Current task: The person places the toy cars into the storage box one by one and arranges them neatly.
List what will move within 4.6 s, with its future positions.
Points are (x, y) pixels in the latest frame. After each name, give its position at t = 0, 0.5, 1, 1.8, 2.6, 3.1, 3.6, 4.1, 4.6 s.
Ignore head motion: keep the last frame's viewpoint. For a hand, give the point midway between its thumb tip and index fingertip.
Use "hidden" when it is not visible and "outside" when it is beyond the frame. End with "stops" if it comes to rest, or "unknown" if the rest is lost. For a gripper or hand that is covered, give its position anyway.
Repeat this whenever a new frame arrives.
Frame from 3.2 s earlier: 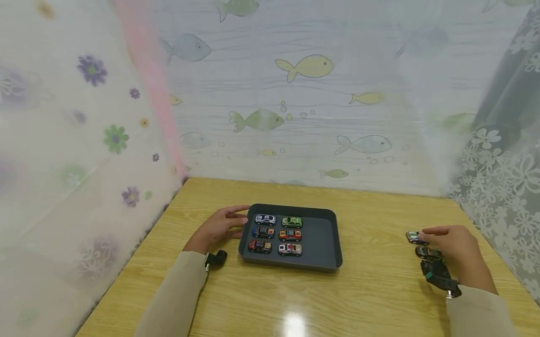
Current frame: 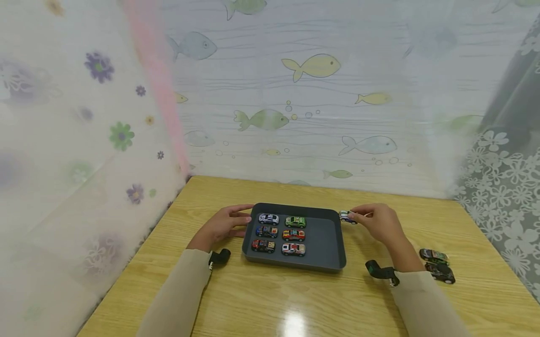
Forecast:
white, green and blue toy car: (349, 217) (338, 213) (329, 214) (322, 222) stops
right hand: (347, 213) (336, 209) (328, 209) (319, 217) (320, 218) (323, 215) (352, 216) (392, 229) (427, 241)

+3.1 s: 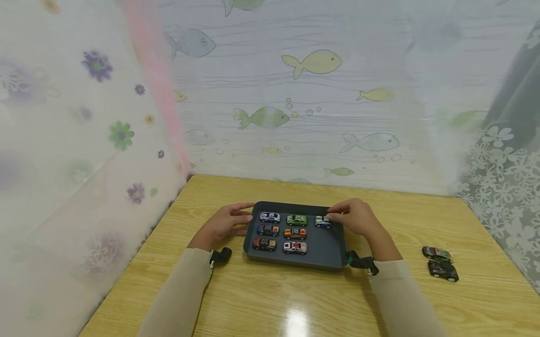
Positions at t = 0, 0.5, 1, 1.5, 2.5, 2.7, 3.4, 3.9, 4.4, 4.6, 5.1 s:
black and green toy car with orange markings: (437, 254) (437, 254) (437, 254) (437, 254) (435, 254) (434, 253) (426, 251) (421, 250) (411, 249) (408, 248) (389, 244)
right hand: (325, 213) (353, 214) (394, 227) (430, 239) (434, 251) (434, 250) (425, 248) (420, 248) (409, 246) (407, 245) (386, 242)

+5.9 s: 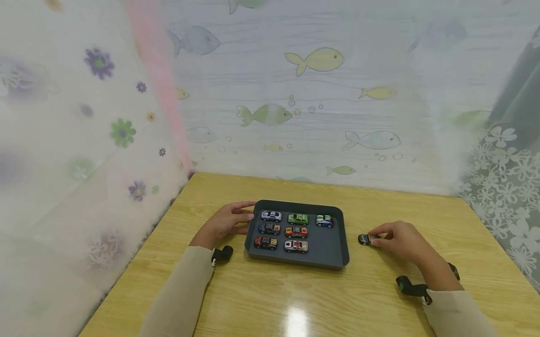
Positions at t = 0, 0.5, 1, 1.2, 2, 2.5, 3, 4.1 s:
black and green toy car with orange markings: (370, 241) (363, 233) (352, 223) (345, 220) (327, 222) (325, 234) stops
right hand: (366, 239) (361, 231) (349, 222) (343, 219) (326, 222) (322, 232) (321, 233) (345, 226)

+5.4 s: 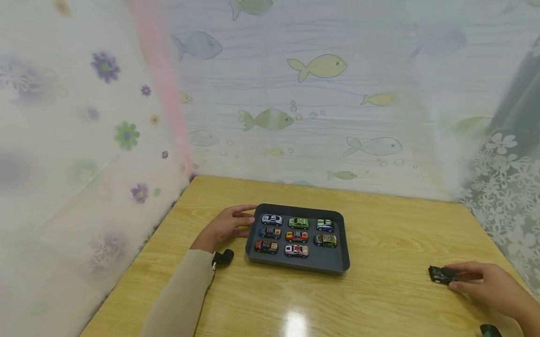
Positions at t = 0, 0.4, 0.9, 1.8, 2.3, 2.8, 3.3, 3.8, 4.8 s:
black toy car: (444, 275) (437, 274) (425, 270) (397, 262) (382, 258) (379, 257) (368, 249) (356, 243) (327, 256)
right hand: (441, 275) (435, 273) (424, 270) (396, 265) (381, 261) (377, 259) (366, 251) (353, 245) (327, 257)

